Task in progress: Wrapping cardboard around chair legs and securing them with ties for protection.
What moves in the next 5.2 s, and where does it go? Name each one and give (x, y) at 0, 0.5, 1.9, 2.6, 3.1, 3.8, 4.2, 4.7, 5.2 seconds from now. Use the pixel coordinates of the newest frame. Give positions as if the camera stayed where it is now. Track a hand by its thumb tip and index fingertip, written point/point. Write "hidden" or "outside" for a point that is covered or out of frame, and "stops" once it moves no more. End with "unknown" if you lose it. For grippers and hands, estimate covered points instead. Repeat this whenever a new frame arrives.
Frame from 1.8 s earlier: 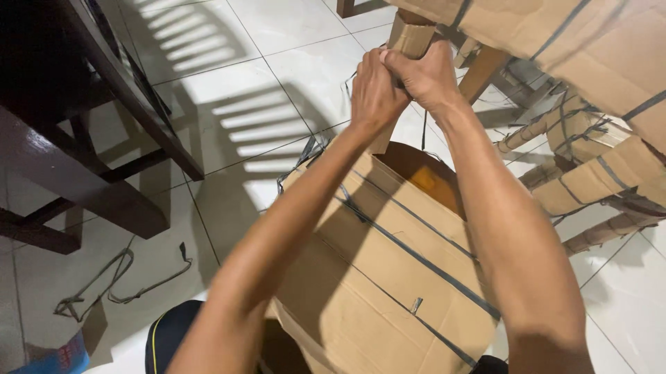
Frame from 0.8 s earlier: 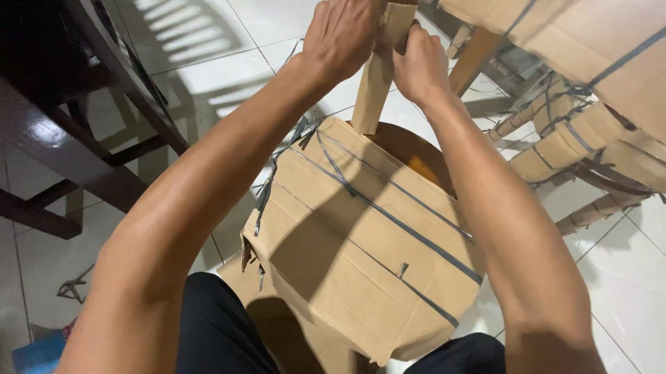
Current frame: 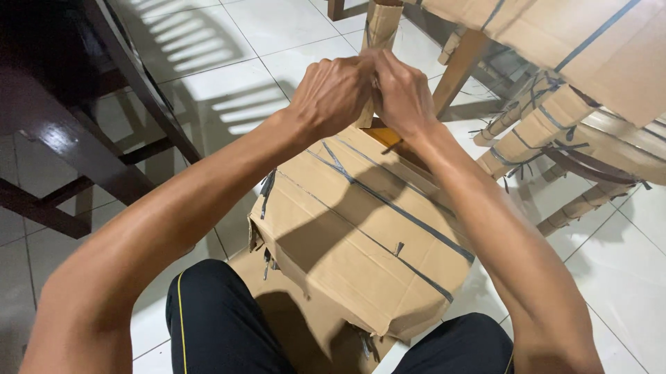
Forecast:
gray plastic tie: (370, 44) (375, 37) (369, 42) (365, 46) (349, 45) (374, 43) (376, 45) (373, 32) (356, 34)
left hand: (367, 72)/(361, 86) (372, 62)/(380, 67) (342, 18)/(340, 22) (359, 6)/(370, 14) (331, 29)/(335, 36) (335, 17)/(345, 20) (345, 14)/(349, 18) (335, 52)/(341, 54) (343, 42)/(347, 41)
right hand: (371, 71)/(362, 53) (386, 69)/(377, 57) (419, 28)/(418, 25) (399, 1)/outside (364, 48)/(361, 33) (425, 39)/(416, 44) (414, 66)/(409, 62) (370, 45)/(366, 44) (356, 63)/(348, 64)

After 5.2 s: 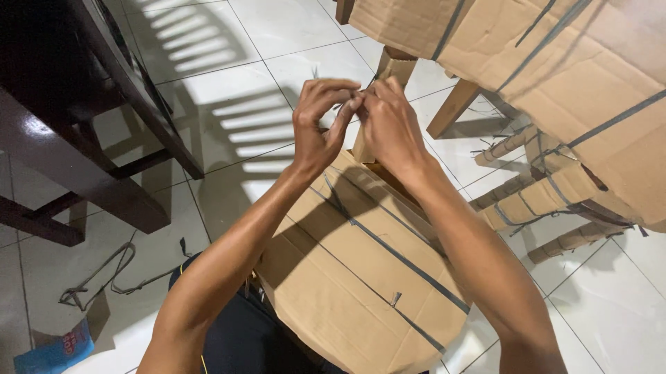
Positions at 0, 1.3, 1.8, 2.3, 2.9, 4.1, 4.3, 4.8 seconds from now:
gray plastic tie: (373, 83) (389, 84) (392, 84) (390, 77) (381, 80) (388, 85) stops
left hand: (359, 97)/(363, 97) (333, 47)/(338, 55) (371, 71)/(374, 76) (387, 86)/(382, 91) (371, 101)/(369, 103) (383, 100)/(391, 86) (383, 94)/(384, 90) (384, 87)/(383, 85)
right hand: (369, 106)/(361, 106) (429, 93)/(425, 101) (428, 92)/(428, 99) (399, 89)/(393, 78) (389, 84)/(387, 81) (397, 78)/(397, 82) (397, 80)/(399, 74) (398, 83)/(397, 79)

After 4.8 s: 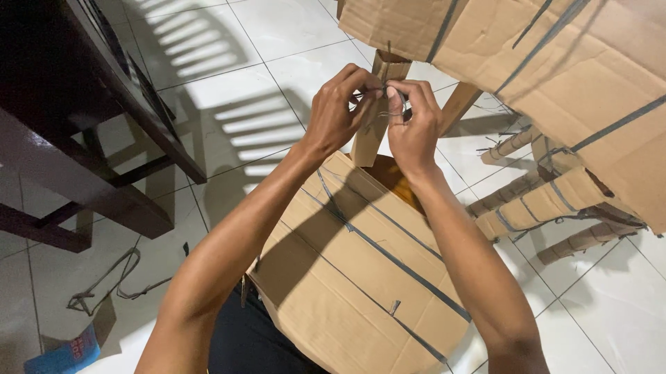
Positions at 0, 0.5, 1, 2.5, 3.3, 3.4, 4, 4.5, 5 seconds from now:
gray plastic tie: (152, 287) (152, 287) (152, 287) (152, 287) (152, 287) (152, 287) (152, 287) (161, 311) (125, 226)
left hand: (377, 94)/(376, 92) (375, 92)/(374, 91) (373, 101)/(376, 94) (358, 91)/(359, 85) (249, 185)/(248, 179) (193, 231)/(193, 226) (179, 318)/(172, 307) (192, 311)/(179, 303) (123, 270)/(137, 232)
right hand: (391, 90)/(390, 86) (386, 100)/(385, 93) (386, 100)/(383, 93) (415, 85)/(417, 85) (331, 233)/(356, 202) (273, 290)/(267, 268) (157, 294)/(157, 282) (145, 260)/(143, 264) (138, 242)/(140, 241)

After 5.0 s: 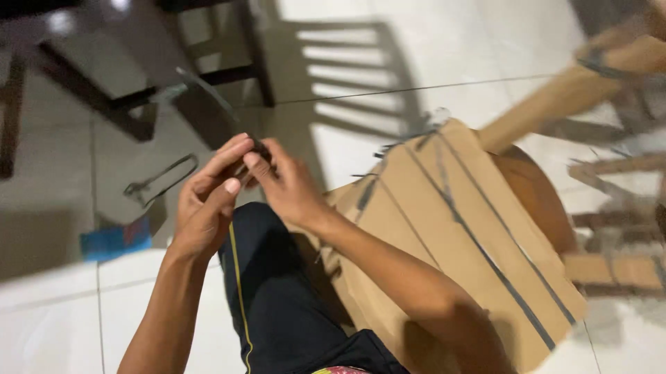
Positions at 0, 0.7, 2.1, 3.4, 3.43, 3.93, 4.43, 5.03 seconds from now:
gray plastic tie: (245, 135) (551, 161) (582, 129) (586, 100) (580, 100) (521, 86) (516, 96) (556, 89)
left hand: (238, 183)/(248, 145) (521, 65)/(511, 78) (532, 145)/(559, 116) (527, 93)/(517, 103) (526, 88)/(514, 97) (521, 51)/(510, 63) (509, 48)/(510, 60) (497, 52)/(498, 64)
right hand: (249, 156)/(245, 154) (590, 91)/(580, 86) (571, 126)/(549, 130) (639, 175)/(623, 178) (637, 169)/(623, 171) (556, 48)/(555, 24) (549, 77)/(548, 68) (559, 109)/(553, 106)

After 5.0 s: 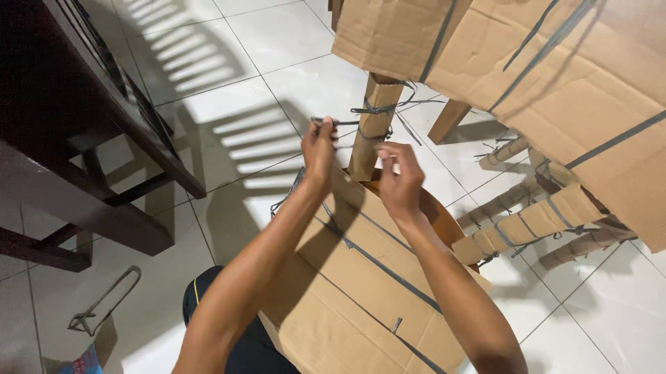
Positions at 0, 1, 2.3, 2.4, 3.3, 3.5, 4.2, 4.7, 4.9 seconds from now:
gray plastic tie: (369, 138) (381, 130) (383, 136) stops
left hand: (328, 119)/(334, 126) (365, 83)/(373, 89) (378, 183)/(387, 181) (379, 171)/(389, 170) (365, 143)/(366, 157) (366, 147)/(367, 154) (324, 118)/(332, 120) (329, 116)/(335, 119) (329, 116)/(336, 121)
right hand: (384, 149)/(378, 148) (451, 136)/(448, 133) (364, 162)/(362, 147) (366, 164)/(360, 149) (383, 153)/(372, 149) (382, 156)/(372, 150) (420, 143)/(404, 144) (403, 144)/(399, 133) (397, 142)/(392, 135)

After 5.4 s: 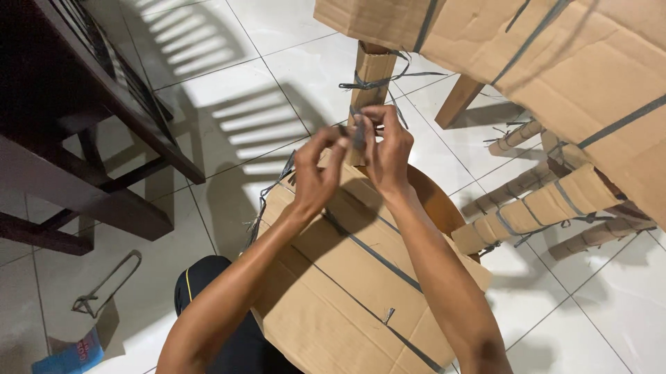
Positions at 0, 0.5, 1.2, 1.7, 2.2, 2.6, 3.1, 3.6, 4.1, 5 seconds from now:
gray plastic tie: (107, 284) (107, 284) (107, 284) (107, 284) (107, 284) (107, 284) (107, 284) (107, 284) (157, 282) (380, 202)
left hand: (342, 136)/(348, 136) (354, 104)/(367, 96) (358, 122)/(351, 119) (361, 118)/(360, 124) (340, 103)/(341, 105) (277, 178)/(282, 174) (156, 337)/(160, 336) (161, 277)/(143, 269) (172, 289)/(170, 288) (311, 145)/(314, 142)
right hand: (362, 114)/(362, 108) (361, 117)/(355, 123) (369, 116)/(370, 116) (364, 123)/(365, 123) (372, 129)/(379, 132) (311, 208)/(328, 179) (251, 214)/(248, 231) (248, 209)/(236, 219) (230, 213)/(218, 215) (467, 140)/(461, 136)

